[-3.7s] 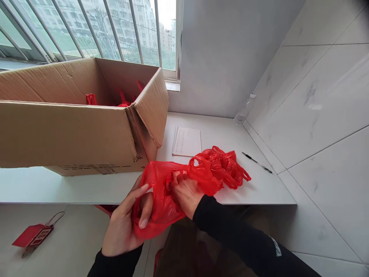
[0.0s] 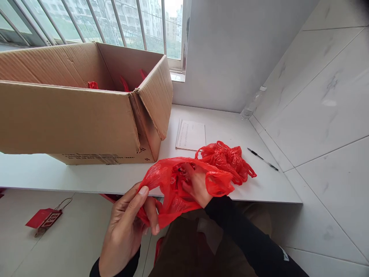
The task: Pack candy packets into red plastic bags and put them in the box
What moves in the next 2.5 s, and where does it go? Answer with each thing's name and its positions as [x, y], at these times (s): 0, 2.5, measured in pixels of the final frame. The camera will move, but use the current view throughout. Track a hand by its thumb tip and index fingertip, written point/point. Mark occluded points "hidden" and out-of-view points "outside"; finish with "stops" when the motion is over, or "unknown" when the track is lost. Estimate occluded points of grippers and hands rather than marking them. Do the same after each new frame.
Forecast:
left hand: [150, 190]/[154, 206] [159, 188]/[162, 173]

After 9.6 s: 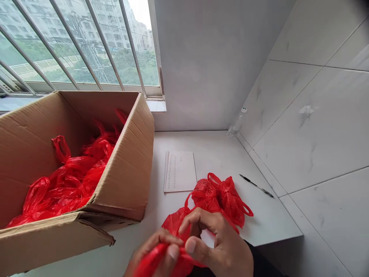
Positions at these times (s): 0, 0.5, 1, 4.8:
red plastic bag of candy: [172, 246] [172, 254] [171, 250] hidden
right hand: [185, 243]/[181, 232] [177, 229]/[166, 224] [178, 222]/[176, 225] [207, 232]/[199, 229]

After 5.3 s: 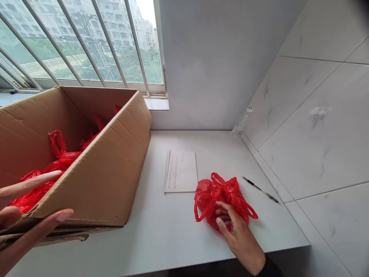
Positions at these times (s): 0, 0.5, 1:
red plastic bag of candy: [208, 199] [205, 208] [194, 234]
right hand: [221, 218]/[217, 203] [217, 216]/[211, 216] [211, 229]/[206, 230]

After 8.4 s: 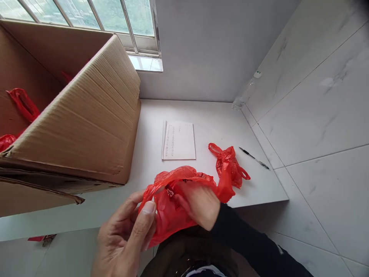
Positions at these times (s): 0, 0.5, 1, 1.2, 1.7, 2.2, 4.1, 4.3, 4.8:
red plastic bag of candy: [179, 202] [180, 200] [177, 202] [178, 200] [178, 203] [176, 203] [185, 198] stops
left hand: [154, 206]/[158, 190] [152, 207]/[155, 189] [157, 209]/[161, 194] [158, 209]/[162, 194] [150, 210]/[153, 194] [153, 212]/[156, 195] [160, 215]/[154, 192] [159, 211]/[156, 190] [162, 210]/[157, 191]

